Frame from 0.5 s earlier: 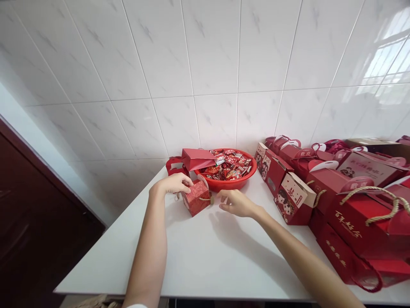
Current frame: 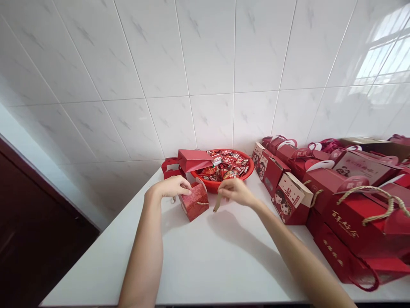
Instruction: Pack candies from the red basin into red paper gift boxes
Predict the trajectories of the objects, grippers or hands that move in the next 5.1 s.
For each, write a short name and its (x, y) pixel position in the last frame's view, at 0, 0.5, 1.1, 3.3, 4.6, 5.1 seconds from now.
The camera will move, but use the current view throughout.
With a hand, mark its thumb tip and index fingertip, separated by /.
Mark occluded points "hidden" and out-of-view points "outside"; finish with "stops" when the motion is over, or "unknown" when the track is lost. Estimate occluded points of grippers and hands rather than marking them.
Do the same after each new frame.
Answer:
small patterned red gift box with rope handle: (194, 201) (195, 200) (213, 207) (223, 207) hidden hidden
plain red gift box with cut-out slot: (195, 160) (195, 160) (195, 160) (187, 169) (198, 218) (189, 196)
small brown strip: (218, 203) (352, 115) hidden hidden hidden hidden
left hand: (192, 197)/(190, 198) (194, 195)/(192, 197) (211, 196)/(213, 198) (174, 169)/(175, 170) (206, 202)/(210, 193) (189, 168)/(191, 172)
right hand: (220, 192)/(220, 195) (286, 131)/(303, 119) (216, 187)/(220, 193) (236, 207)/(228, 197) unknown

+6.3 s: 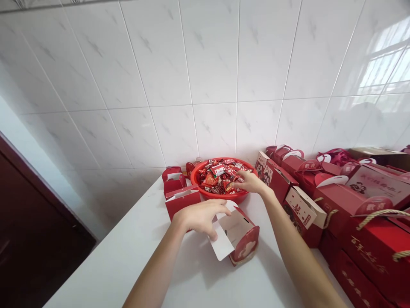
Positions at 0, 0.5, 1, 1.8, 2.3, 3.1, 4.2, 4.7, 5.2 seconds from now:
handful of red-wrapped candies: hidden hidden (238, 172) (233, 174) (230, 177) (241, 173) stops
left hand: (215, 241)/(232, 218) (221, 192)/(228, 188) (226, 199)/(226, 185) (229, 175)/(229, 176) (226, 173)/(227, 175) (221, 179)/(227, 172) (225, 197)/(217, 190) (228, 191)/(220, 191) (234, 184)/(227, 188)
right hand: (232, 186)/(232, 180) (229, 178)/(233, 173) (237, 172)/(235, 170) (232, 169)/(231, 173) (229, 174)/(230, 173) (240, 166)/(241, 165) stops

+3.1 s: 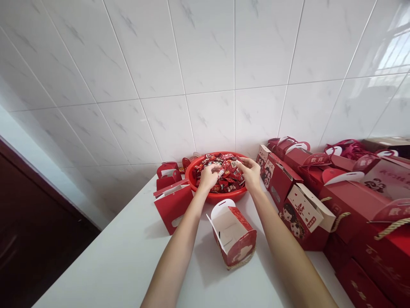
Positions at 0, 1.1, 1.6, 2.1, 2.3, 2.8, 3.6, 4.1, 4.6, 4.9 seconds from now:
left hand: (217, 175)/(223, 168) (221, 194)/(214, 186) (224, 188)/(217, 188) (230, 181)/(224, 184) (229, 175)/(226, 177) (221, 181)/(221, 169) (220, 174)/(218, 165) (219, 178)/(216, 165) (219, 184)/(220, 173) (218, 179)/(217, 179)

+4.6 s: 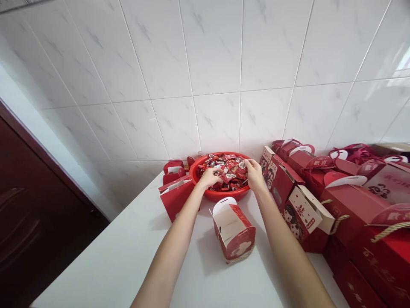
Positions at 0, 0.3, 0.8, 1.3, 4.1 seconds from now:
left hand: (221, 183)/(223, 173) (221, 178)/(219, 178) (222, 173)/(221, 171) (218, 172)/(221, 169) (235, 186)/(237, 184)

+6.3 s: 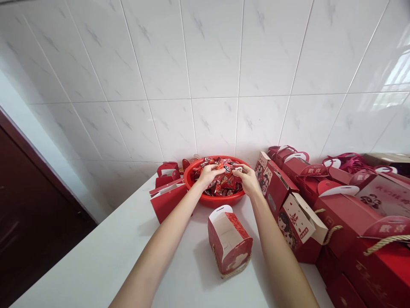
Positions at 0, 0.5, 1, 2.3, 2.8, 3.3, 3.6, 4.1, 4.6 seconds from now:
left hand: (229, 170)/(224, 170) (227, 169)/(222, 168) (223, 168)/(222, 166) (231, 190)/(232, 187) (232, 191)/(232, 186) (230, 187)/(228, 185) (228, 170)/(228, 175) (223, 159)/(223, 168) (224, 167)/(229, 168)

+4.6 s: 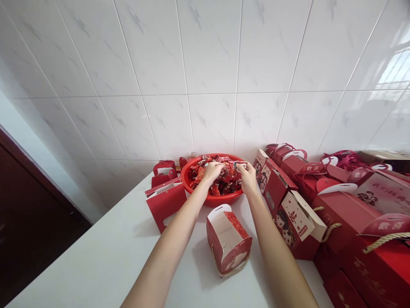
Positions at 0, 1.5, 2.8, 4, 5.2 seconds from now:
small patterned red gift box with rope handle: (229, 242) (229, 242) (229, 242) (234, 233) (233, 232)
handful of red-wrapped candies: (236, 169) (235, 168) (235, 169) (235, 209) hidden
left hand: (223, 166)/(227, 167) (229, 164)/(228, 160) (225, 168)/(222, 161) (208, 237)/(224, 213) (227, 220)/(231, 194)
right hand: (236, 164)/(237, 165) (236, 164)/(237, 163) (237, 162)/(239, 162) (240, 211)/(232, 213) (231, 229)/(231, 221)

